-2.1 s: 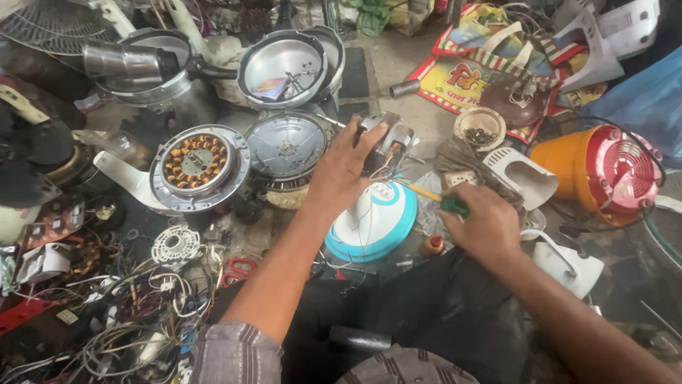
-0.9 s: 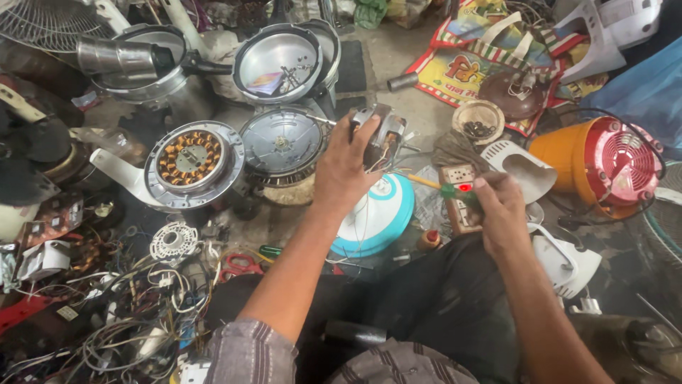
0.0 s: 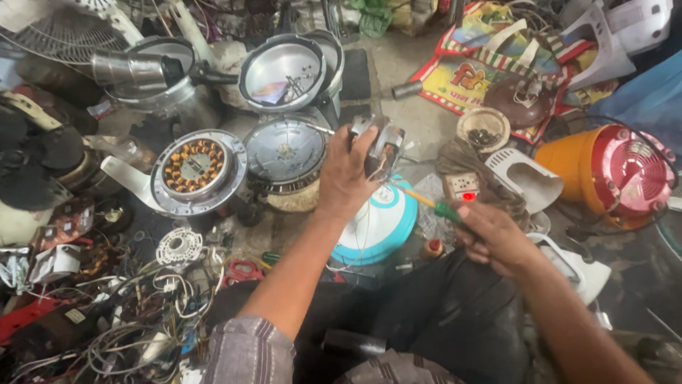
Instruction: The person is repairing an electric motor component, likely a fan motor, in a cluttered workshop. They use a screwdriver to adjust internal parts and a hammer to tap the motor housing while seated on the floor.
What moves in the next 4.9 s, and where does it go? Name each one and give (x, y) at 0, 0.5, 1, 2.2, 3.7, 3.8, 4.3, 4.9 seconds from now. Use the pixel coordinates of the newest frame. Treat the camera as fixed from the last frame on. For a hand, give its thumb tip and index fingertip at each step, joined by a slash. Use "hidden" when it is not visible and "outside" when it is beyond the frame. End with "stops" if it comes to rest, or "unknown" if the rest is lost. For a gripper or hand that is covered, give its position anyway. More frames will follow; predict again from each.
green and yellow screwdriver: (435, 206) (435, 210) (436, 206) (489, 206) (408, 326) (424, 318) (445, 219) (438, 214)
left hand: (386, 162)/(373, 127) (385, 162)/(373, 132) (386, 169)/(372, 130) (382, 169)/(372, 126) (385, 188)/(379, 129) (382, 190)/(380, 130) (386, 183)/(379, 128) (390, 186)/(379, 128)
right hand: (467, 211)/(449, 212) (448, 219)/(448, 205) (446, 214)/(442, 197) (417, 190)/(430, 190) (422, 317)/(420, 315) (440, 304)/(428, 311) (455, 234)/(457, 218) (449, 230)/(451, 215)

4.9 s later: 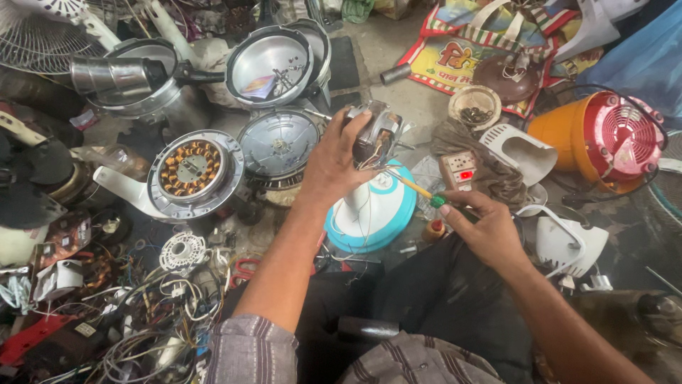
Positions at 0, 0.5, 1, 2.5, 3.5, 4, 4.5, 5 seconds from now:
green and yellow screwdriver: (432, 197) (435, 188) (437, 184) (476, 204) (396, 215) (390, 212) stops
left hand: (381, 173)/(366, 114) (379, 171)/(366, 112) (382, 166)/(362, 112) (357, 152)/(365, 111) (357, 160)/(364, 110) stops
right hand: (445, 213)/(445, 198) (446, 203)/(445, 191) (443, 198)/(448, 183) (418, 173)/(424, 160) (386, 171)/(391, 164) (387, 162)/(390, 162) stops

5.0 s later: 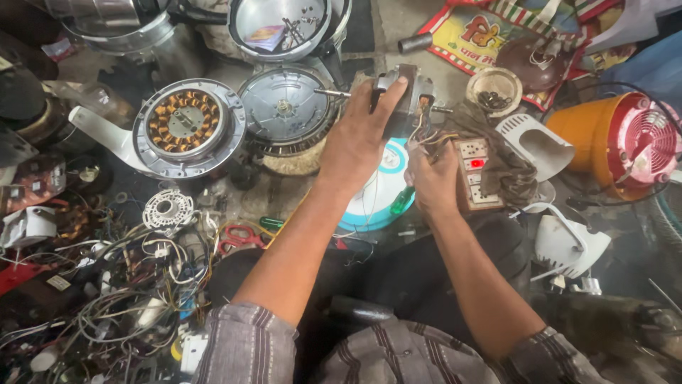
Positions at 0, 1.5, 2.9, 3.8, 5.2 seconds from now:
green and yellow screwdriver: (406, 194) (407, 197) (409, 190) (370, 286) (383, 275)
fan motor stator with copper windings: (407, 98) (406, 99) (397, 99) (408, 109) (440, 108)
left hand: (383, 137)/(400, 79) (379, 136)/(401, 79) (374, 138)/(395, 75) (267, 204)/(257, 187) (387, 147)/(404, 61)
right hand: (412, 142)/(418, 140) (412, 143)/(417, 139) (436, 135)/(439, 134) (363, 297)/(365, 276) (426, 144)/(444, 83)

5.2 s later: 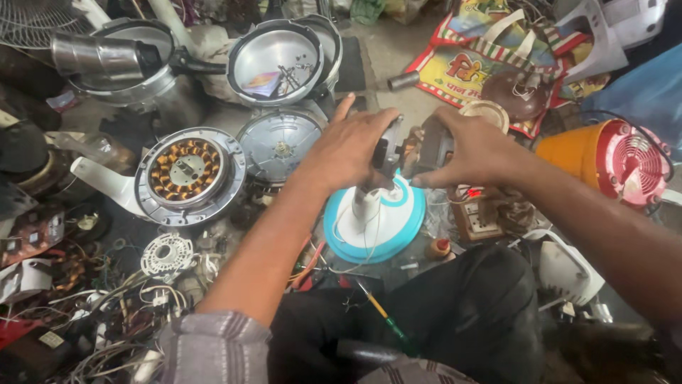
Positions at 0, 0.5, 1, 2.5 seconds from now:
fan motor stator with copper windings: (433, 147) (468, 170) (539, 179) (463, 327)
left hand: (384, 190)/(396, 113) (392, 198)/(411, 119) (390, 193)/(404, 117) (492, 363)/(494, 296)
right hand: (421, 187)/(435, 129) (452, 204)/(471, 140) (539, 216)/(558, 163) (523, 225)/(532, 185)

